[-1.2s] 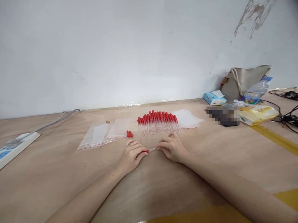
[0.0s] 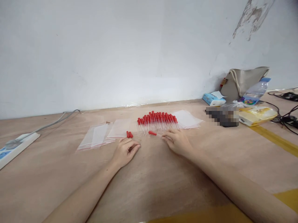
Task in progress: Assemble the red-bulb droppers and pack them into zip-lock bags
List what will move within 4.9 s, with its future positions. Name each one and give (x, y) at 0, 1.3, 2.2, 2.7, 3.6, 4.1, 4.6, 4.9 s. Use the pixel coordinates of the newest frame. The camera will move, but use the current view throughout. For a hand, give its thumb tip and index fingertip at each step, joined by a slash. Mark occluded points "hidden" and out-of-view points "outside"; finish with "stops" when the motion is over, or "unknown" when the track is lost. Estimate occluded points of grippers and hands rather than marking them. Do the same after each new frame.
red rubber bulb: (131, 134) (130, 136) (136, 133) (144, 141) (148, 147) (146, 150) (146, 146) (152, 126)
clear dropper tube: hidden hidden (158, 135) (155, 139) (153, 146) (155, 148) (155, 145) (159, 132)
left hand: (140, 146)/(140, 147) (131, 137)/(134, 135) (133, 137)/(134, 134) (146, 144)/(142, 140) (149, 149)/(151, 148) (150, 152)/(152, 151) (147, 148)/(147, 140) (132, 136)/(132, 132)
right hand: (164, 137)/(163, 138) (137, 131)/(139, 132) (164, 137)/(162, 136) (160, 141)/(159, 141) (161, 143)/(156, 144) (160, 147)/(158, 149) (159, 145)/(157, 146) (161, 135)/(161, 136)

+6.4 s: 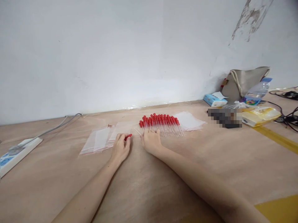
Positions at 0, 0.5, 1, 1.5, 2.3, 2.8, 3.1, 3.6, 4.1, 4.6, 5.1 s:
red rubber bulb: (129, 136) (146, 147) (147, 147) (148, 152) (146, 154) (150, 152) (146, 147) (139, 138) (136, 125) (139, 125) (139, 125)
clear dropper tube: (139, 133) (158, 144) (156, 144) (155, 150) (154, 152) (154, 152) (152, 150) (150, 145) (138, 133) stops
left hand: (129, 137)/(131, 135) (148, 150)/(149, 145) (148, 149)/(151, 147) (150, 153)/(151, 152) (151, 154)/(151, 155) (150, 154)/(153, 152) (145, 150)/(149, 146) (149, 144)/(150, 145) (141, 130)/(138, 131) (132, 129)/(130, 130) (124, 133)/(124, 135)
right hand: (142, 136)/(144, 136) (165, 144)/(161, 144) (164, 145)/(159, 144) (162, 148)/(157, 147) (160, 150)/(160, 153) (157, 150)/(160, 154) (160, 151)/(159, 151) (156, 151)/(156, 152) (158, 151)/(160, 154) (158, 150)/(162, 155) (159, 150)/(163, 154)

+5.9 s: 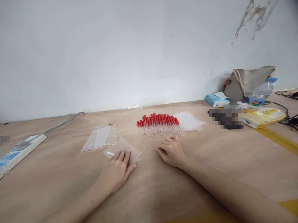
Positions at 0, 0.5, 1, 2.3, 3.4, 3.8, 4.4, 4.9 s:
clear zip-lock bag: (123, 152) (145, 165) (144, 155) (149, 155) (152, 152) (154, 154) stops
red-bulb dropper: hidden hidden hidden hidden (164, 115) (176, 137) (157, 155) (157, 155)
left hand: (135, 164)/(130, 151) (142, 177)/(149, 160) (149, 165)/(150, 150) (145, 163)/(150, 150) (147, 164)/(150, 150) (147, 163)/(149, 149) (147, 163)/(149, 150) (145, 161)/(150, 151)
right hand: (158, 149)/(160, 153) (162, 148)/(162, 148) (166, 155)/(159, 153) (170, 170)/(162, 161) (168, 106)/(168, 108) (182, 129)/(184, 132) (168, 148)/(169, 151) (160, 115)/(161, 115)

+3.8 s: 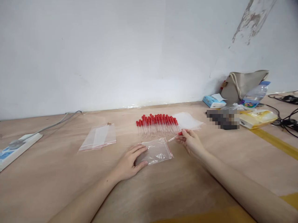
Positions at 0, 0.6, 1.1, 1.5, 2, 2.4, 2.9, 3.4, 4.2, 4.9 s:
red-bulb dropper: (176, 136) (157, 154) stops
red-bulb dropper: hidden hidden (163, 117) (173, 115) (171, 139) (157, 152) stops
red-bulb dropper: hidden hidden hidden hidden hidden hidden (168, 118) (168, 115) (166, 144) (155, 148)
left hand: (147, 162)/(149, 149) (147, 162)/(149, 149) (145, 160)/(150, 150) (145, 160)/(149, 148) (145, 160)/(147, 145) (145, 160)/(147, 145) (145, 161)/(150, 151) (145, 161)/(150, 151) (145, 160)/(148, 144) (146, 161)/(150, 155)
right hand: (181, 129)/(183, 132) (168, 147)/(168, 150) (159, 115)/(160, 115) (175, 106)/(175, 106) (176, 135)/(177, 136) (169, 147)/(164, 144) (166, 116)/(166, 114) (171, 105)/(171, 106) (171, 142)/(171, 142) (172, 120)/(170, 120)

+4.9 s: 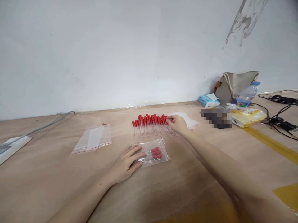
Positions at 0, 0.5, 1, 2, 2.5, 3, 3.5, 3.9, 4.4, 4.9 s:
red-bulb dropper: (168, 121) (164, 116) (175, 136) (149, 146) stops
red-bulb dropper: hidden hidden hidden hidden (159, 118) (162, 115) (175, 136) (172, 142) (162, 147) (151, 152)
right hand: (168, 120)/(166, 120) (163, 112)/(163, 113) (182, 126)/(183, 128) (163, 146)/(158, 144) (156, 115)/(157, 115) (162, 107)/(162, 108) (181, 129)/(182, 128) (177, 134)/(178, 133) (165, 146)/(166, 146) (165, 144)/(162, 138)

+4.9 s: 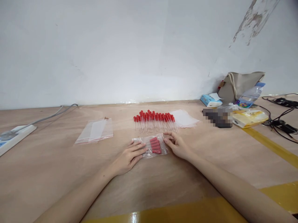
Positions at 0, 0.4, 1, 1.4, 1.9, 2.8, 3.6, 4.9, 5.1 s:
clear zip-lock bag: (150, 146) (146, 151) (120, 150) (123, 125) stops
red-bulb dropper: (152, 152) (144, 157) (133, 144) (126, 136) (118, 126) stops
red-bulb dropper: (152, 149) (145, 154) (135, 142) (128, 134) (121, 126) stops
red-bulb dropper: (151, 144) (147, 149) (138, 138) (132, 132) (126, 125) stops
red-bulb dropper: (149, 141) (148, 146) (139, 136) (134, 131) (128, 125) stops
red-bulb dropper: (151, 146) (146, 151) (136, 140) (130, 133) (123, 125) stops
clear zip-lock bag: (102, 129) (102, 129) (102, 129) (102, 129) (99, 126) (146, 156) (144, 147) (152, 145) (152, 146)
red-bulb dropper: hidden hidden hidden hidden hidden hidden hidden (158, 114) (166, 110)
left hand: (142, 156)/(149, 149) (133, 152)/(143, 152) (122, 158)/(124, 156) (122, 133)/(127, 126) (106, 129)/(106, 129) (142, 166)/(150, 158) (150, 155)/(151, 144) (139, 156)/(146, 148) (140, 156)/(145, 146)
right hand: (165, 139)/(162, 134) (163, 155)/(158, 149) (160, 167)/(153, 155) (160, 168)/(153, 155) (161, 166)/(154, 155) (164, 155)/(160, 151) (163, 173)/(153, 157) (155, 112)/(157, 112) (165, 106)/(164, 105)

